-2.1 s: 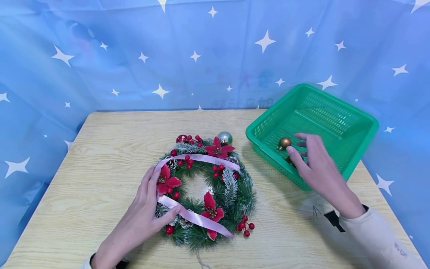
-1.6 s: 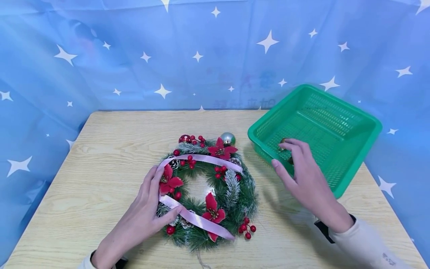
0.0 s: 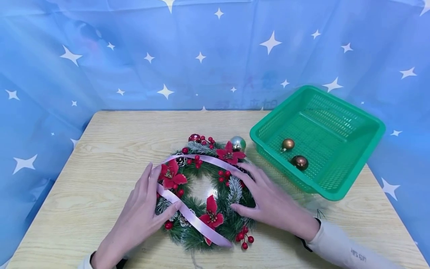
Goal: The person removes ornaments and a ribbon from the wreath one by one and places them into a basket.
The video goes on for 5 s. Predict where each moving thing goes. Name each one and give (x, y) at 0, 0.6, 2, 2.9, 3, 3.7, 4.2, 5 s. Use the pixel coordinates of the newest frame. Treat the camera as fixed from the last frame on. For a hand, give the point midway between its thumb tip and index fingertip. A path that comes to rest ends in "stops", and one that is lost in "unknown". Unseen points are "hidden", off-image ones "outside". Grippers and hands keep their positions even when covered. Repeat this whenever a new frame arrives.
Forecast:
silver ball ornament: (237, 145) (244, 150) (252, 161) (258, 172) (258, 172) (259, 174) (257, 178) (260, 179)
red polka-dot ball ornament: (195, 140) (202, 140) (213, 142) (220, 144) (221, 144) (222, 144) (226, 145) (228, 145)
pink satin ribbon: (165, 162) (163, 160) (162, 155) (169, 151) (169, 151) (170, 150) (174, 148) (177, 146)
left hand: (175, 183) (178, 187) (175, 183) (181, 192) (181, 192) (184, 195) (183, 194) (184, 191)
right hand: (235, 188) (234, 194) (235, 194) (229, 202) (229, 202) (230, 204) (243, 191) (259, 172)

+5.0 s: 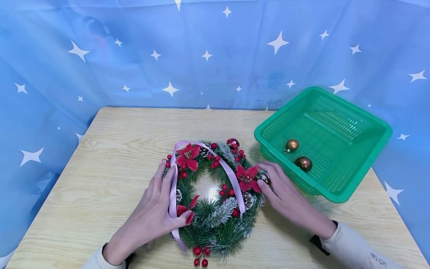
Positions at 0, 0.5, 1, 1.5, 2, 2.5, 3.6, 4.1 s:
silver ball ornament: (263, 179) (264, 180) (267, 177) (266, 176) (266, 173) (265, 166) (294, 148) (298, 147)
right hand: (262, 172) (265, 179) (267, 176) (267, 173) (266, 170) (269, 162) (298, 143) (302, 141)

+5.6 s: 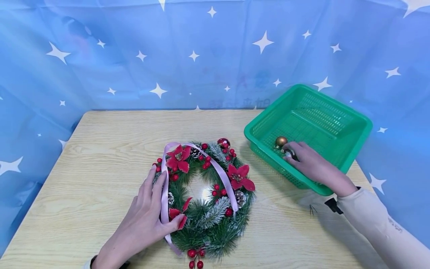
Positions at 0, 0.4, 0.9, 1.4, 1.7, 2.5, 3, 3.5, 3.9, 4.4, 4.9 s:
red polka-dot ball ornament: (224, 144) (224, 144) (224, 144) (224, 144) (224, 144) (224, 144) (230, 145) (231, 146) (236, 150) (240, 155) (242, 158)
pink satin ribbon: (172, 145) (172, 145) (172, 145) (172, 145) (172, 145) (172, 145) (176, 143) (179, 141) (184, 139) (187, 139) (189, 138)
right hand: (288, 154) (288, 153) (290, 150) (291, 145) (289, 145) (246, 187) (240, 191) (238, 192) (235, 197) (234, 201) (241, 190)

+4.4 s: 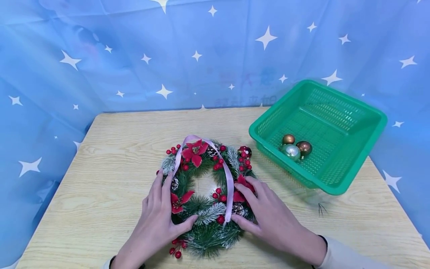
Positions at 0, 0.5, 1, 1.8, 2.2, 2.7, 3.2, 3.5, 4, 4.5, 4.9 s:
red polka-dot ball ornament: (245, 153) (247, 156) (249, 158) (252, 164) (254, 169) (256, 172) (258, 175) (258, 176) (258, 178) (259, 177) (260, 173)
pink satin ribbon: (191, 138) (194, 137) (197, 136) (205, 135) (209, 135) (210, 135) (214, 135) stops
left hand: (190, 194) (189, 192) (187, 188) (185, 189) (187, 191) (188, 193) (186, 191) (184, 190) (182, 187) (183, 185) (182, 182)
right hand: (239, 200) (245, 189) (240, 191) (236, 196) (233, 200) (238, 199) (260, 176) (260, 176) (259, 181) (260, 178) (263, 173)

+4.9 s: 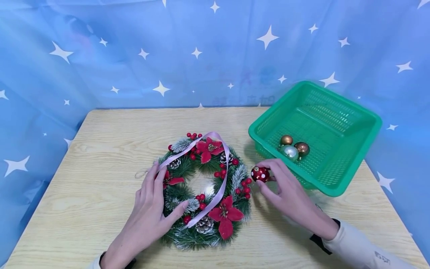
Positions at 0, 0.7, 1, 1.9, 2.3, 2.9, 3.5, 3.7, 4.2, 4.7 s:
red polka-dot ball ornament: (260, 174) (265, 168) (276, 160) (303, 150) (303, 157) (300, 159) stops
right hand: (263, 174) (268, 169) (280, 161) (307, 150) (303, 157) (303, 163) (304, 157) (305, 154) (265, 175) (242, 179)

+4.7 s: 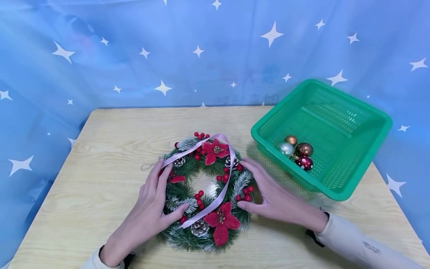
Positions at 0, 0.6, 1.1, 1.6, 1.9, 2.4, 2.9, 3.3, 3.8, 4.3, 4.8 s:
Christmas wreath with red flowers: (203, 191) (200, 192) (202, 194) (203, 196) (203, 197) stops
pink satin ribbon: (222, 137) (225, 139) (230, 144) (236, 148) (238, 150) (242, 157) (245, 162) (246, 163) (248, 165) (249, 170) (276, 158)
left hand: (184, 185) (176, 184) (180, 185) (181, 186) (182, 184) (177, 188) (183, 198) (183, 198) (183, 193) stops
right hand: (245, 181) (242, 187) (243, 195) (249, 178) (242, 179) (242, 184) (240, 191) (246, 181) (253, 173) (256, 178) (282, 167)

